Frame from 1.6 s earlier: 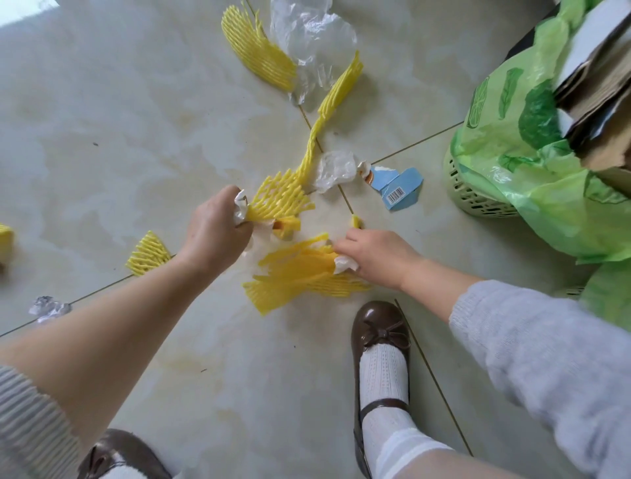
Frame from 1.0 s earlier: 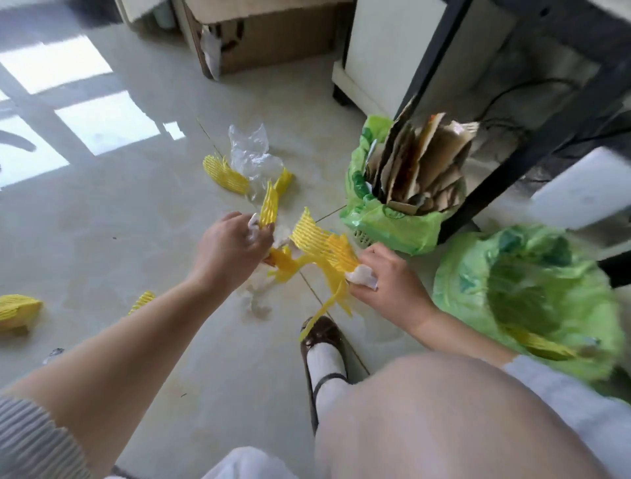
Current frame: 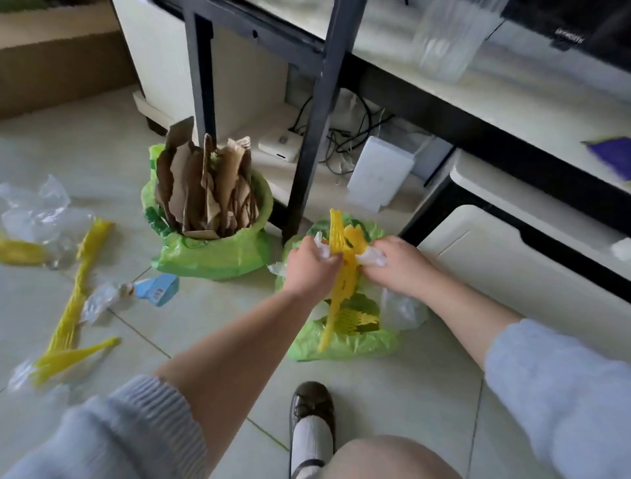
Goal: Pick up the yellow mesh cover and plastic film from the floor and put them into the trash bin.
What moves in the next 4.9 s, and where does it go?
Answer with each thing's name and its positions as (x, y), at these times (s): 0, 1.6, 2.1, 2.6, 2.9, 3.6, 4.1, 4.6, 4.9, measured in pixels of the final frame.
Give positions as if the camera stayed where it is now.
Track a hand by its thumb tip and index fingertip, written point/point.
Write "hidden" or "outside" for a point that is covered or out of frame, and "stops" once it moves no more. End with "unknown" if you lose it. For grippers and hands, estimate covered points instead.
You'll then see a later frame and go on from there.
yellow mesh and white film bunch: (333, 240) (323, 273) (318, 266) hidden hidden hidden hidden hidden hidden
yellow mesh and white film bunch: (355, 252) (338, 276) (334, 263) (334, 263) hidden hidden hidden hidden hidden
long yellow mesh strip: (67, 326) (67, 326) (67, 326) (67, 326) (67, 326) (67, 326) (75, 334) (37, 231) (66, 256)
small crumpled plastic film: (101, 301) (101, 301) (101, 301) (101, 301) (101, 301) (101, 301) (101, 320) (61, 229) (87, 253)
yellow mesh cover: (22, 252) (22, 252) (22, 252) (22, 252) (22, 252) (22, 252) (22, 252) (22, 252) outside
short yellow mesh piece: (94, 240) (94, 240) (94, 240) (94, 240) (94, 240) (94, 240) (94, 240) (94, 240) (90, 257)
left hand: (340, 253)/(326, 251) (338, 317)/(332, 317) (293, 277)/(307, 239) outside outside (41, 403)/(85, 357) (40, 394)/(41, 379) (4, 277)/(9, 273) (25, 264)/(33, 256)
right hand: (358, 268)/(372, 270) (336, 303)/(342, 303) (334, 268)/(337, 221) (79, 325)/(70, 285) (94, 308)/(89, 281) (101, 307)/(76, 298) (108, 315)/(101, 312) (55, 239)/(62, 234) (87, 255)/(85, 248)

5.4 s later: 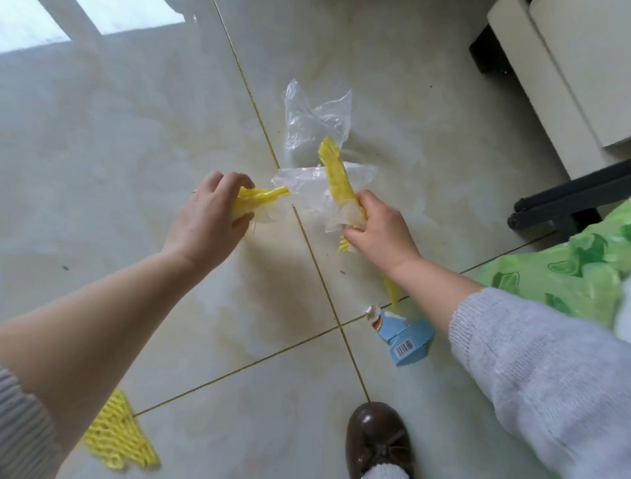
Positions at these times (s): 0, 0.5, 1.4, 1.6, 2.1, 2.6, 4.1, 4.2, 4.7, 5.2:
long yellow mesh strip: (340, 183) (578, 327) outside outside outside outside hidden hidden hidden hidden
small crumpled plastic film: (349, 213) (567, 443) outside outside outside outside hidden hidden hidden hidden
yellow mesh cover: (250, 200) (341, 406) outside outside outside outside hidden hidden hidden hidden
short yellow mesh piece: (345, 242) outside hidden hidden hidden hidden hidden hidden hidden hidden
clear plastic film: (320, 190) (477, 304) outside outside outside outside hidden hidden hidden hidden
small yellow mesh cover: (118, 433) (118, 433) hidden hidden hidden hidden (105, 445) (109, 457) outside outside
left hand: (246, 211)/(246, 186) (338, 429)/(345, 383) outside outside outside outside outside outside outside outside
right hand: (345, 223)/(349, 206) (501, 424)/(530, 423) outside outside outside outside (103, 449)/(84, 432) (99, 448)/(94, 446) outside outside

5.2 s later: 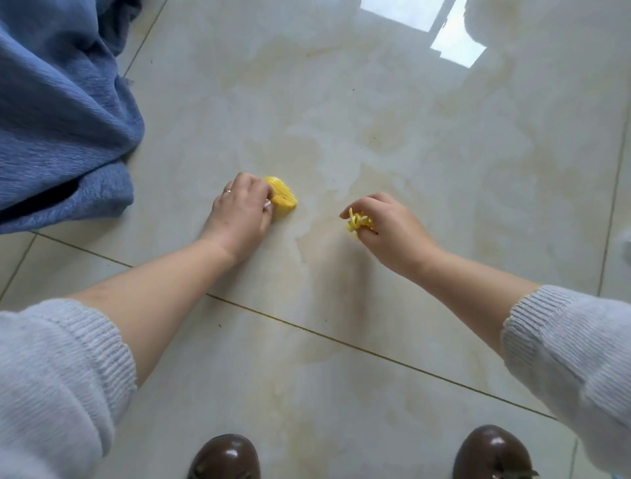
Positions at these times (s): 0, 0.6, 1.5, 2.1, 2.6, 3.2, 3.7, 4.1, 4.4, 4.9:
clear plastic wrapper: outside outside (622, 269) outside hidden hidden outside outside outside outside
small yellow mesh cover: (359, 221) outside outside outside hidden hidden outside outside hidden hidden
crumpled silvery wrapper: (267, 203) hidden hidden hidden hidden hidden hidden hidden outside outside
yellow mesh cover with brown tape: (278, 194) (510, 212) (615, 257) outside hidden hidden outside outside stops
left hand: (271, 202)/(263, 199) (511, 217)/(522, 202) (619, 258)/outside outside unknown
right hand: (363, 224)/(340, 214) outside outside outside unknown

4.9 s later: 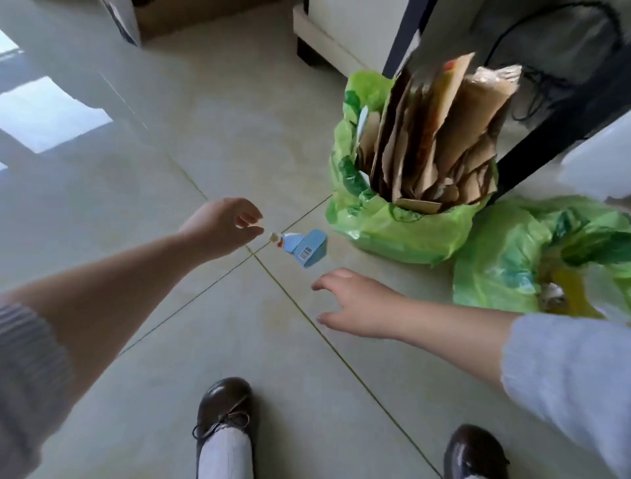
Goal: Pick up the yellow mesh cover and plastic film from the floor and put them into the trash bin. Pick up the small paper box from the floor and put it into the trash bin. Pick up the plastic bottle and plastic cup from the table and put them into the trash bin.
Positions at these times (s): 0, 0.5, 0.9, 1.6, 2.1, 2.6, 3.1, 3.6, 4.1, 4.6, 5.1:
small blue paper box: (306, 246) (300, 247) (299, 248) (434, 232) (523, 121) (480, 148) (486, 150) (493, 171) outside hidden hidden
left hand: (263, 230)/(261, 219) (278, 231)/(272, 227) (292, 249)/(289, 228) (397, 183)/(394, 179) (510, 46)/(505, 67) (488, 80)/(484, 101) (463, 86)/(449, 106) (466, 122)/(490, 102) outside outside unknown
right hand: (313, 315)/(309, 281) (310, 259)/(308, 229) (307, 252)/(311, 243) (441, 242)/(439, 244) (499, 155)/(476, 167) (468, 164)/(458, 189) (468, 163)/(470, 178) (472, 175)/(479, 159) outside outside unknown

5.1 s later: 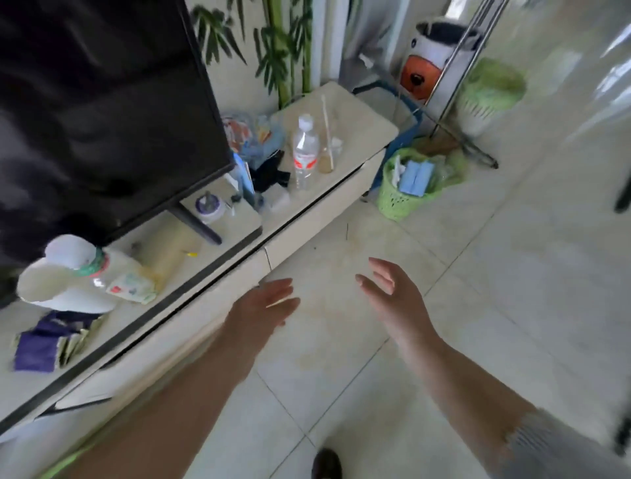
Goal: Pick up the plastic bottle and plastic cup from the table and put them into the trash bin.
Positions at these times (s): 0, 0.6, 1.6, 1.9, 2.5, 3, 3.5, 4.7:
clear plastic bottle with white cap: (306, 153) (306, 153) (301, 162) (299, 160) (250, 302) outside outside outside
clear plastic cup with straw: (328, 153) (328, 153) (323, 151) (326, 151) (296, 222) (145, 451) outside outside
left hand: (296, 302)/(295, 281) (324, 121)/(314, 113) (315, 148)/(286, 142) (315, 149)/(287, 144) (269, 288)/(235, 298) outside outside outside
right hand: (357, 275)/(365, 257) (398, 108)/(404, 101) (333, 155)/(322, 120) (335, 156)/(321, 122) (315, 243)/(287, 201) outside/(106, 443) outside outside

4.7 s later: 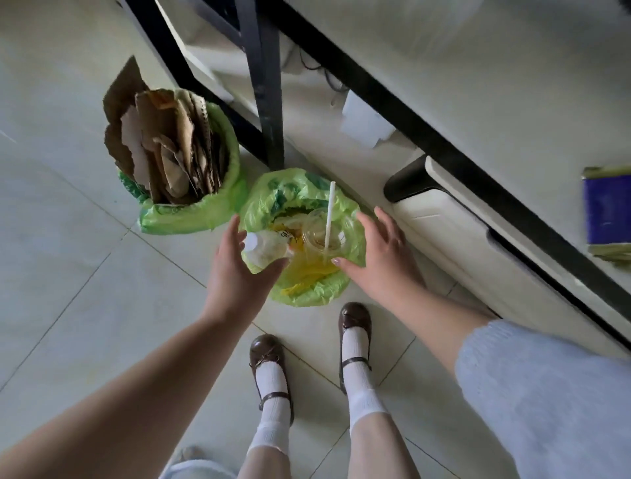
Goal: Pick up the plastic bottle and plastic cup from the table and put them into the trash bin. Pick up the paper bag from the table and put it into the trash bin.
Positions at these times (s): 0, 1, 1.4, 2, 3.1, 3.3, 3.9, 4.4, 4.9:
small brown paper bag: outside outside outside outside outside outside outside outside (237, 418)
small brown paper bag: outside outside outside outside outside outside outside outside (415, 397)
left hand: (285, 260)/(235, 212) outside outside outside outside outside outside outside (261, 455)/(242, 434)
right hand: (335, 255)/(359, 207) outside outside outside outside outside outside outside (397, 409)/(420, 406)

